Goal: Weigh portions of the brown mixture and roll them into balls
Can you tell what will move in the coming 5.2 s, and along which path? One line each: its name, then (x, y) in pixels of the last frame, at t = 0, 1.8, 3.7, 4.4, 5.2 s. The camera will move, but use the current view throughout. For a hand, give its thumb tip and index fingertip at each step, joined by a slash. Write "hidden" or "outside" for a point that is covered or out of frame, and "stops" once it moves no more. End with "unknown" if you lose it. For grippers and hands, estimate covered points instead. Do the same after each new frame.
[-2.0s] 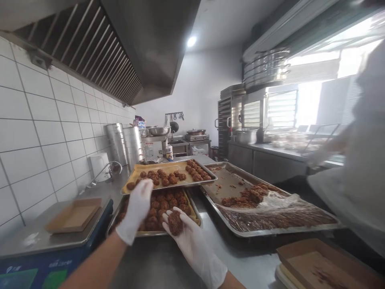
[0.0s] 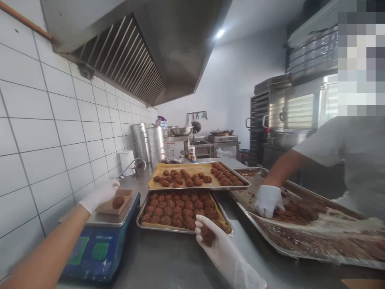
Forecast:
small lump of brown mixture: (208, 234) (196, 217) hidden hidden hidden
left hand: (121, 186)/(122, 187) (190, 216)/(192, 215) (195, 221)/(200, 211) (196, 230)/(202, 224) (193, 222)/(200, 221)

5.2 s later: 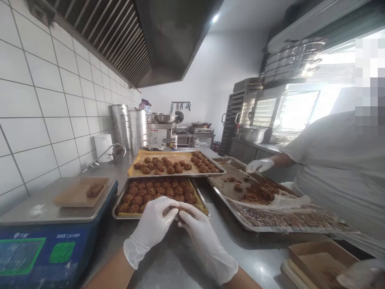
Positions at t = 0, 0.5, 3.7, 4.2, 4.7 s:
brown mixture ball: (94, 190) (94, 190) hidden hidden (162, 201)
small lump of brown mixture: hidden (177, 210) (194, 227) stops
left hand: (176, 209)/(183, 207) (175, 202)/(174, 197) unknown
right hand: (179, 209)/(176, 203) (183, 209)/(183, 209) (193, 206)/(187, 208) unknown

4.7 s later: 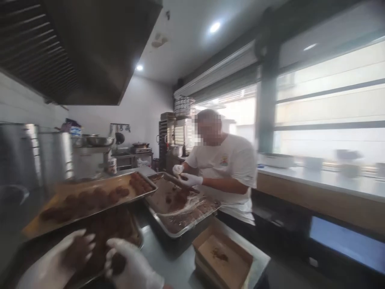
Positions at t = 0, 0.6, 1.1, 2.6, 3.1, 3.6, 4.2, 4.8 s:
brown mixture ball: (77, 252) (65, 255) (59, 263) (80, 244) (75, 255) (70, 267) (67, 223) hidden
small lump of brown mixture: (118, 263) (117, 256) (116, 256) (118, 258) (118, 266) (118, 267) (106, 255) hidden
left hand: (74, 228)/(77, 221) (77, 232)/(71, 240) (71, 224)/(64, 249) (78, 234)/(82, 228) unknown
right hand: (114, 240)/(114, 244) (115, 233)/(110, 235) (113, 234)/(109, 235) (114, 239)/(109, 238) (114, 249)/(110, 244) (114, 248)/(111, 243) (113, 243)/(108, 244) (113, 242)/(108, 235)

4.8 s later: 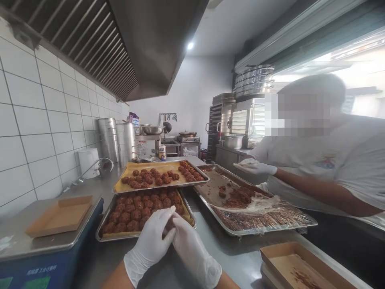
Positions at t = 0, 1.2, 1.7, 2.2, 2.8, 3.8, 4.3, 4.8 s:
small lump of brown mixture: hidden hidden (166, 212) (169, 212) (173, 211) (169, 211) hidden hidden
left hand: (174, 232)/(179, 212) (159, 218)/(161, 202) (159, 221)/(161, 203) (148, 213)/(151, 194) outside/(38, 281) unknown
right hand: (172, 219)/(167, 211) (161, 209)/(164, 205) (159, 212)/(162, 202) unknown

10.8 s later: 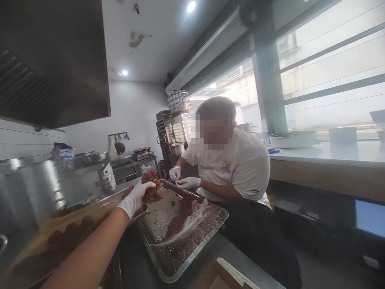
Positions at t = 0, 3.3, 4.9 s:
large handful of brown mixture: (150, 187) outside outside
left hand: (157, 185)/(156, 183) outside outside

